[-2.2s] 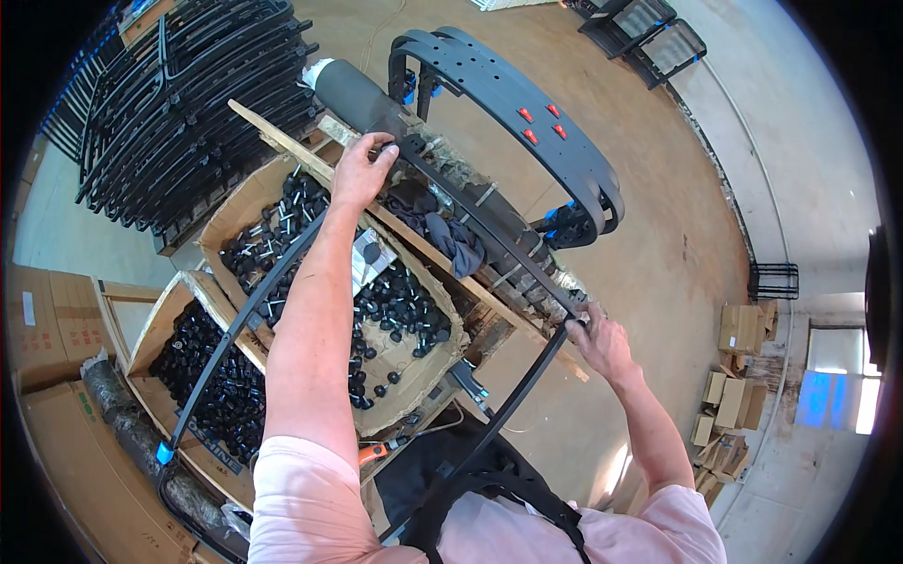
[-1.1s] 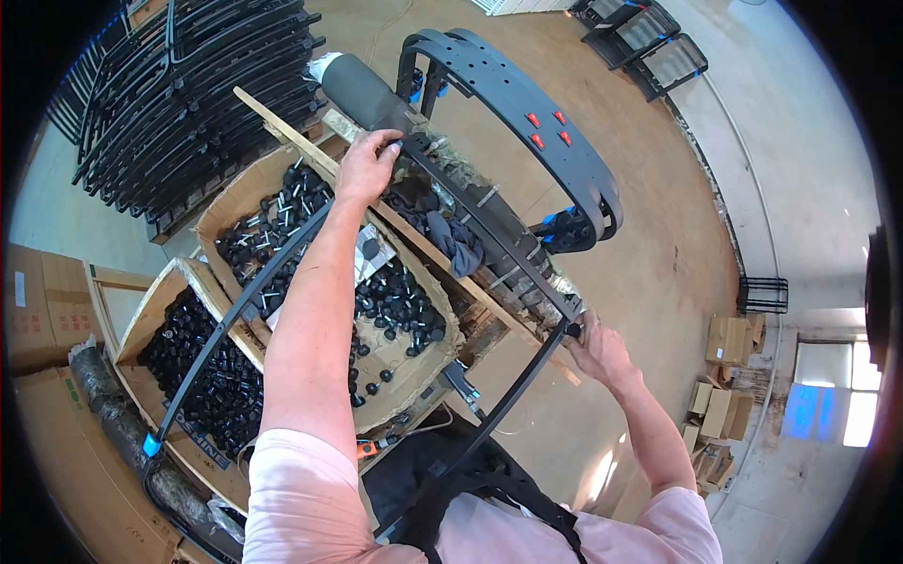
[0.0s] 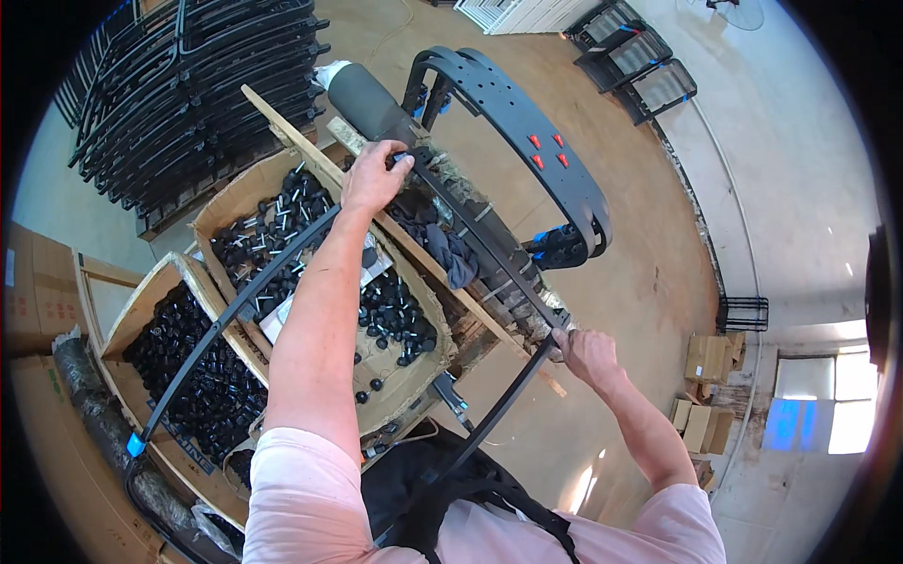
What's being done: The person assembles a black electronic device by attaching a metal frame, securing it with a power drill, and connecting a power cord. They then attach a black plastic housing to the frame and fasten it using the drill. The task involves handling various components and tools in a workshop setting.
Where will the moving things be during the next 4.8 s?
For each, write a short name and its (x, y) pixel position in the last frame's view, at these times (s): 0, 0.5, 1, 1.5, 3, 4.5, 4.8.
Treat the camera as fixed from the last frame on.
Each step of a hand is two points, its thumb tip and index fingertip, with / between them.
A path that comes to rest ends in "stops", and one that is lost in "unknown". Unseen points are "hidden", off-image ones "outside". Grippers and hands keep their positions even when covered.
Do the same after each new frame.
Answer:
black metal tube frame with blue clips: (282, 259) (283, 261) (279, 262) (281, 258) (268, 274) (277, 270) (278, 270)
left hand: (403, 159)/(400, 147) (403, 160)/(398, 147) (395, 159)/(397, 145) (404, 161)/(403, 139) (410, 160)/(391, 154) (412, 162)/(389, 158) (418, 170)/(392, 142)
right hand: (553, 344)/(577, 346) (567, 360)/(576, 346) (572, 367)/(575, 353) (562, 348)/(577, 340) (549, 340)/(568, 341) stops

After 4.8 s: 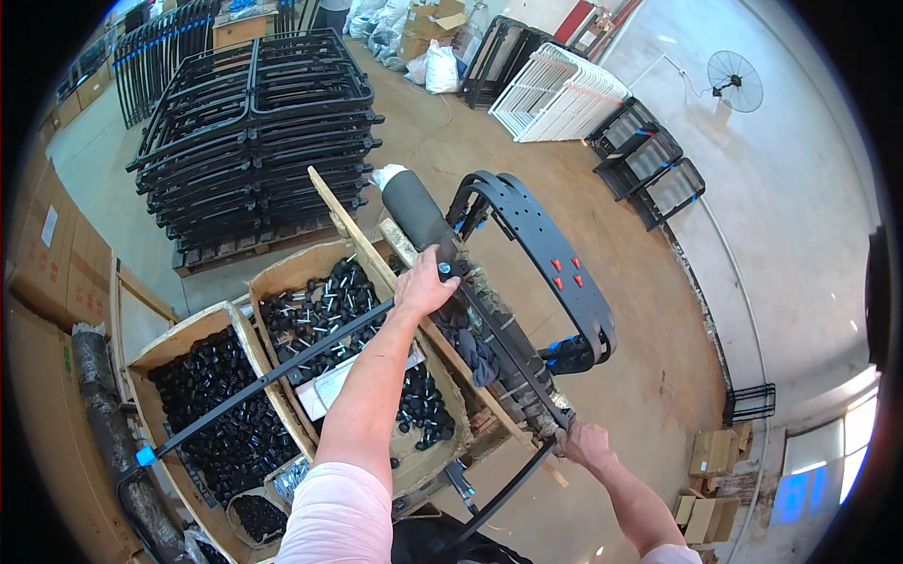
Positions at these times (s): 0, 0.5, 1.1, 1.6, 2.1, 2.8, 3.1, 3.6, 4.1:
black metal tube frame with blue clips: (320, 345) (314, 348) (318, 349) (273, 379) (245, 398) (240, 405) (241, 405) (244, 397) (254, 386)
black screw-in foot knob: (562, 437) (558, 437) (548, 425) (563, 424) hidden hidden hidden hidden hidden
left hand: (456, 280)/(436, 251) (432, 271)/(419, 248) (425, 275)/(438, 250) outside outside stops
right hand: (557, 433)/(575, 438) (555, 434)/(572, 440) (534, 408)/(551, 407) (442, 264)/(450, 268) (429, 265)/(451, 249) (430, 271)/(456, 259) (422, 268)/(445, 249) (442, 248)/(452, 249) (422, 241)/(424, 239)

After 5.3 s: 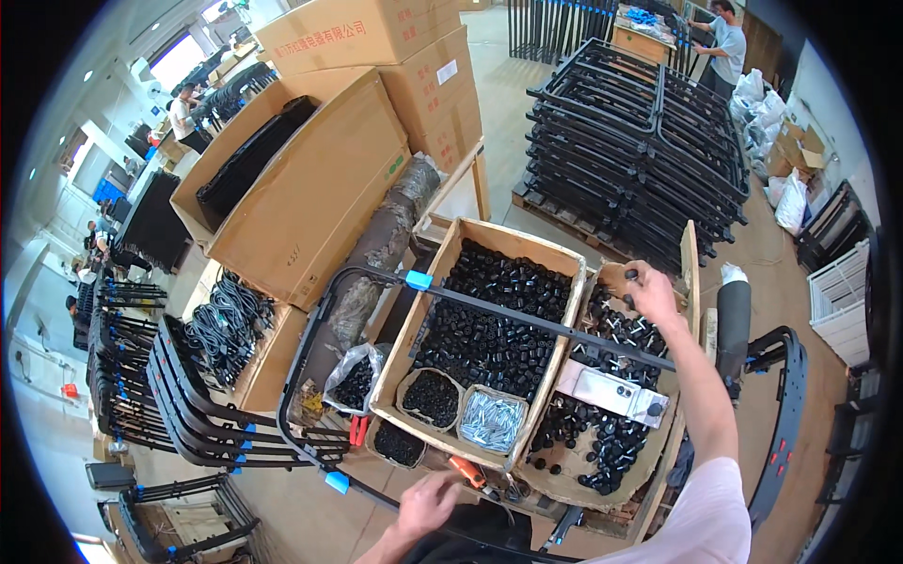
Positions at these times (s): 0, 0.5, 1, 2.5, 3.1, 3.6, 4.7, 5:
black screw-in foot knob: (631, 275) (523, 456) (443, 486) (472, 540) (483, 540) stops
black screw-in foot knob: (629, 299) (543, 441) (603, 335) (579, 308) stops
left hand: (460, 486)/(457, 474) (528, 460)/(527, 441) (452, 492)/(455, 477) (468, 550)/(480, 532) (478, 553)/(498, 547) (483, 550)/(495, 542) (481, 552)/(500, 545) (492, 556)/(507, 546)
right hand: (634, 284)/(629, 270) (535, 448)/(545, 433) (597, 352)/(599, 329) (569, 311)/(575, 304) (583, 318)/(585, 307) (566, 316)/(585, 313) stops

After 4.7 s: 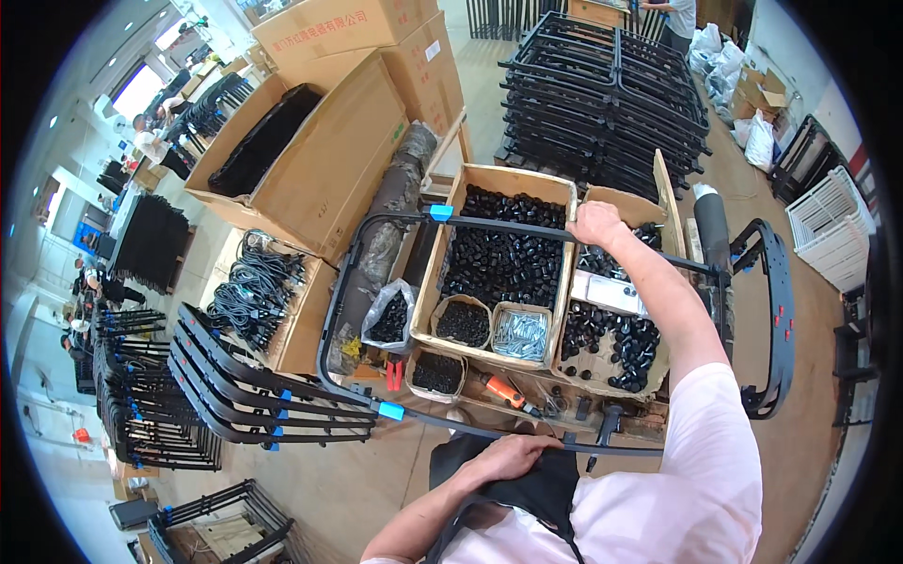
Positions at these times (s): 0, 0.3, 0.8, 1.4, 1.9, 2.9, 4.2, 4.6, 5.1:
black metal tube frame with blue clips: (552, 234) (547, 234) (556, 233) (553, 231) (547, 232) (547, 234) (547, 235) (536, 244) (535, 242)
black screw-in foot knob: (543, 443) (546, 444) (544, 436) (534, 434) (535, 435) (536, 437) (558, 431) hidden hidden
black screw-in foot knob: (580, 220) (575, 220) (580, 220) (583, 222) (581, 229) (578, 234) (582, 232) (564, 240) (564, 240)
left hand: (540, 458)/(556, 447) (553, 457)/(563, 446) (544, 447)/(556, 431) (546, 444)/(540, 434) (545, 445)/(539, 436) (545, 445)/(539, 438) (563, 441)/(552, 426) (494, 419)/(496, 384) (268, 272)/(264, 274)
right hand: (568, 225)/(582, 223) (572, 228)/(581, 223) (567, 221)/(588, 221) (591, 231)/(592, 220) (594, 228)/(596, 227) (598, 235)/(600, 232) (576, 223)/(585, 214) (550, 362)/(554, 349) (567, 430)/(591, 431)

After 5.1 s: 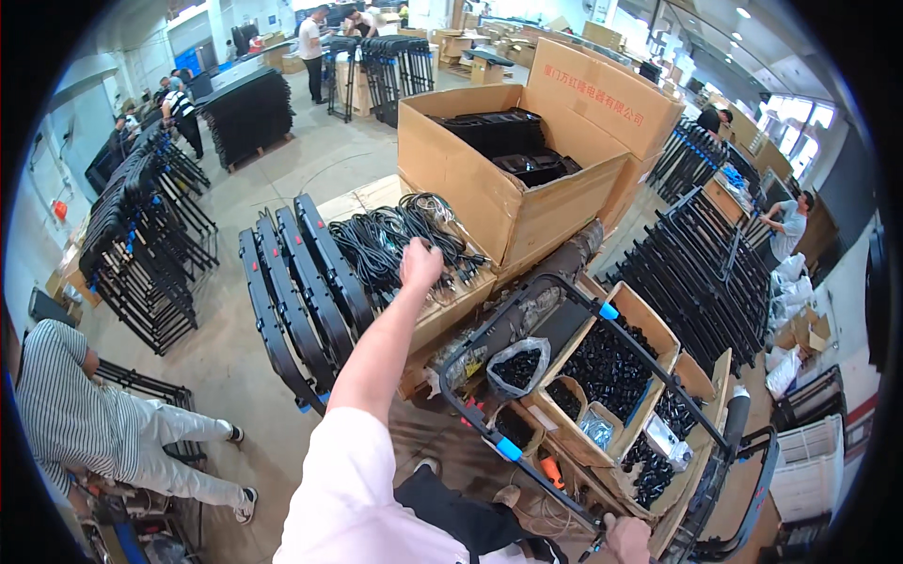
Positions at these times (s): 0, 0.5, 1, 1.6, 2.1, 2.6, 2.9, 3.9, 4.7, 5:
bundled black power cord: (416, 257) (408, 243) (403, 240) (365, 84) (527, 433) (532, 431) (534, 437) stops
left hand: (435, 248)/(423, 245) (422, 237)/(413, 240) (411, 231)/(410, 240) (381, 94)/(389, 108) (521, 444)/(506, 450) (527, 441)/(512, 440) (533, 451)/(516, 448) stops
right hand: (606, 519)/(618, 527) (611, 542)/(619, 538) (604, 529)/(619, 524) (604, 518)/(620, 519) (600, 519)/(614, 521) (595, 516)/(610, 520) (592, 521)/(606, 526) (603, 519)/(607, 530) (588, 524)/(609, 533) (590, 551)/(608, 544)

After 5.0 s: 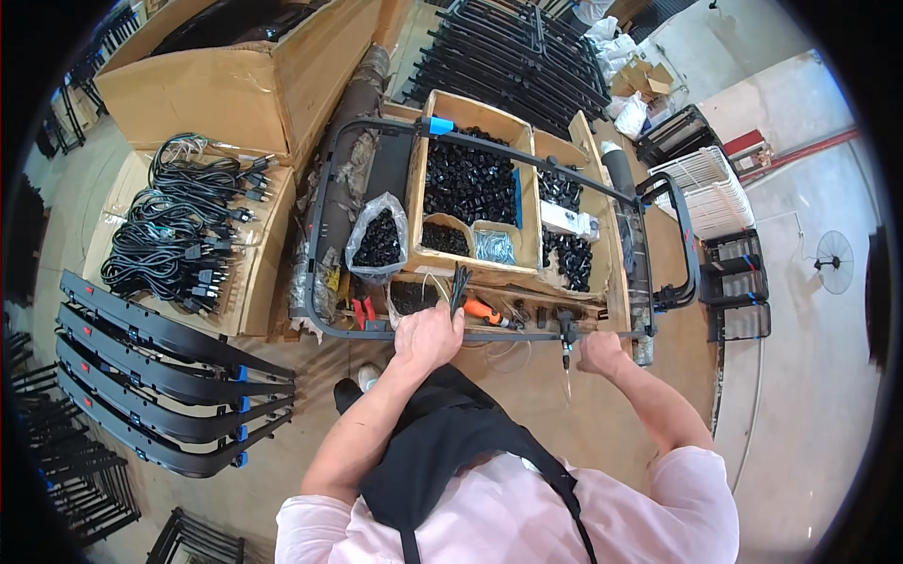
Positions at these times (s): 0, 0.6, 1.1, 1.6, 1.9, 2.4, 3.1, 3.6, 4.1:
right hand: (574, 360)/(584, 344) (579, 346)/(584, 344) (583, 342)/(585, 338) (582, 343)/(585, 342) (579, 352)/(583, 350) (580, 347)/(582, 344) (572, 340)/(577, 335) (572, 350)/(575, 341) (555, 339)/(573, 331)

